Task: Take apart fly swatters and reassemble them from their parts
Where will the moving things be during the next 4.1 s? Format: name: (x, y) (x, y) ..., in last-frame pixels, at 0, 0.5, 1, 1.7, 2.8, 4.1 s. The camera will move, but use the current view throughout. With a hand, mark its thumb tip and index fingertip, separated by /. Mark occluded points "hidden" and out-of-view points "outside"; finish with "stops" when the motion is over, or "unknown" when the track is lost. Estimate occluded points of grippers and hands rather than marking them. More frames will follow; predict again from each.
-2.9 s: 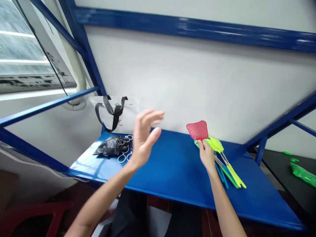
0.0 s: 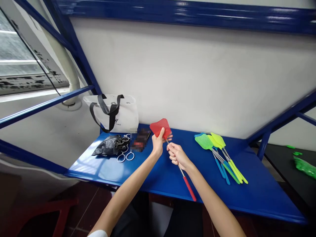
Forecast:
red swatter head: (160, 128) (164, 126) (164, 129) (167, 141) stops
metal swatter rod: (176, 159) (173, 153) (188, 152) (192, 136) (181, 147) hidden
red swatter handle: (190, 188) (182, 186) (198, 187) (176, 143) (171, 147) (171, 148)
left hand: (165, 127)/(167, 130) (160, 120)/(160, 123) (166, 128)/(167, 130) (178, 145)/(178, 147) (173, 147)/(171, 150) (170, 149)/(170, 148)
right hand: (167, 143)/(169, 150) (164, 145)/(167, 151) (182, 139)/(183, 145) (201, 129)/(198, 134) (186, 130)/(177, 134) (174, 150)/(172, 152)

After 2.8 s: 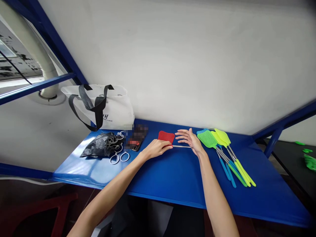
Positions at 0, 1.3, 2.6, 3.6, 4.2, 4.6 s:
metal swatter rod: (182, 146) hidden hidden (208, 224) (182, 162) (183, 145)
red swatter handle: (171, 146) (170, 147) (176, 168) (140, 165) (162, 139) hidden
left hand: (173, 147)/(171, 149) (169, 148)/(170, 147) (175, 165)/(167, 169) (143, 161)/(137, 164) (165, 137)/(168, 132) (161, 137)/(165, 133)
right hand: (188, 127)/(177, 131) (174, 149)/(172, 150) (187, 165)/(182, 169) (211, 179)/(214, 183) (192, 149)/(182, 149) (183, 141)/(178, 142)

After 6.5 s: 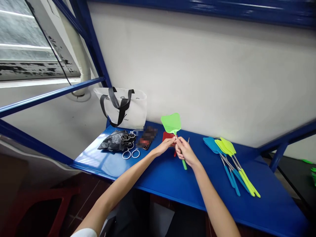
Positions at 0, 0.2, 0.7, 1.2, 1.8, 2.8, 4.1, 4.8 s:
green swatter head: (171, 122) (164, 122) (154, 117) (135, 158) (126, 154) (196, 142) (203, 154) (203, 152)
metal swatter rod: (177, 140) (171, 139) (169, 136) (169, 143) (168, 153) (172, 133) (164, 139) (177, 136)
green swatter handle: (184, 163) (179, 163) (177, 167) (176, 172) (197, 152) hidden hidden (192, 151)
left hand: (175, 136)/(178, 142) (170, 131)/(174, 138) (167, 129)/(169, 136) (173, 172)/(167, 175) (165, 152)/(161, 156) (172, 131)/(165, 126) (166, 138)/(166, 139) (176, 141)/(179, 138)
right hand: (177, 139)/(177, 143) (171, 139)/(170, 143) (173, 143)/(171, 149) (175, 175)/(177, 178) (196, 154)/(196, 151) (192, 145)/(191, 148) (205, 154)/(207, 154) (205, 144)/(204, 145)

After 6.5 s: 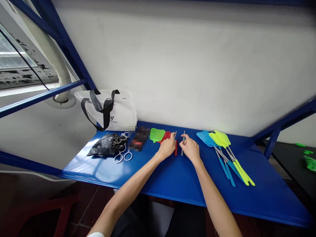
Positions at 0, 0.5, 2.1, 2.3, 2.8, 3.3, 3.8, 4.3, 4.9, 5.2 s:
metal swatter rod: (183, 143) (172, 147) stops
metal swatter rod: (174, 137) (173, 145) (169, 148) stops
green swatter handle: (184, 140) hidden (179, 144) stops
blue swatter head: (205, 138) (205, 138) (175, 117) (162, 126) (164, 127) (164, 127) (159, 134) stops
metal swatter rod: hidden hidden (180, 135) (167, 140) (165, 143) (171, 173) (183, 134) (190, 135) (216, 144) (204, 155)
blue swatter handle: hidden hidden (187, 163) (178, 163) (167, 167) (165, 226) (174, 152) (181, 154) (179, 178) (185, 149)
right hand: (182, 142)/(181, 137) (183, 140)/(180, 138) (183, 135)/(186, 137) (170, 140)/(171, 142) (168, 139)/(168, 146) (177, 148)/(175, 154) (190, 128)/(185, 132) (191, 126)/(188, 135) (214, 125)/(212, 135) (198, 136)/(199, 143)

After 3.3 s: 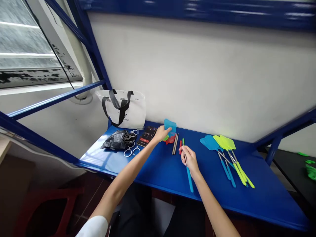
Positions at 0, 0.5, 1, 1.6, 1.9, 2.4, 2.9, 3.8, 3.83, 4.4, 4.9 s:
blue swatter head: (170, 127) (166, 133) stops
metal swatter rod: (185, 158) (195, 127) (208, 127) (225, 143) (215, 153) (214, 147) (173, 144) (187, 139) (178, 145) stops
blue swatter handle: (190, 180) (184, 152) (188, 147) (182, 152) (186, 142) (187, 145) stops
yellow swatter head: (226, 142) (226, 142) (226, 142) (226, 142) (226, 142) (226, 142) (226, 142) (233, 132) (231, 131) (214, 133) (170, 117)
metal swatter rod: hidden hidden hidden hidden hidden hidden hidden (236, 151) (234, 150) (216, 154) (179, 133)
yellow swatter handle: hidden hidden hidden hidden hidden hidden hidden (242, 177) (239, 177) (219, 179) (186, 147)
left hand: (171, 127)/(169, 131) (179, 135)/(179, 139) (190, 148)/(185, 156) (180, 157)/(176, 164) (187, 146)/(183, 149) (194, 151)/(191, 158) (167, 148)/(163, 156) (180, 144)/(177, 147) (183, 144)/(179, 148) (201, 146)/(197, 148) (180, 126)/(180, 131)
right hand: (182, 146)/(180, 152) (195, 129)/(190, 133) (196, 128)/(193, 136) (218, 128)/(216, 137) (203, 137)/(202, 144) (200, 140)/(195, 141) (228, 159)/(232, 157) (233, 156)/(234, 150) (230, 156)/(232, 150) (214, 160)/(216, 153) (184, 141)/(181, 139)

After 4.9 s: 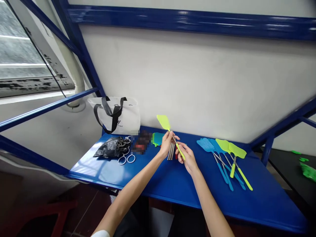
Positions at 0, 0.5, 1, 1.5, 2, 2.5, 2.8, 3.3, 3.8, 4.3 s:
yellow swatter head: (163, 122) (162, 115) (114, 98) (166, 118) (181, 124) (179, 131) (186, 128) (153, 142) stops
metal swatter rod: (173, 138) (168, 134) (143, 147) (166, 142) (173, 142) (171, 149) (150, 172) (151, 165) (178, 162) (176, 144)
yellow swatter handle: (181, 152) (172, 149) (187, 179) (187, 148) (181, 149) stops
left hand: (174, 131)/(175, 136) (171, 130)/(171, 136) (138, 133)/(141, 144) (167, 135)/(170, 140) (176, 141)/(178, 141) (177, 143)/(173, 151) (158, 155)/(159, 163) (154, 146)/(156, 150) (174, 148)/(174, 147) (159, 151)/(164, 143)
right hand: (178, 146)/(176, 144) (173, 146)/(171, 153) (186, 181)/(185, 190) (186, 148)/(187, 152) (184, 136)/(183, 138) (185, 133)/(187, 140) (187, 130)/(189, 134) (163, 149)/(164, 153) (178, 163)/(179, 170) (173, 149)/(174, 151)

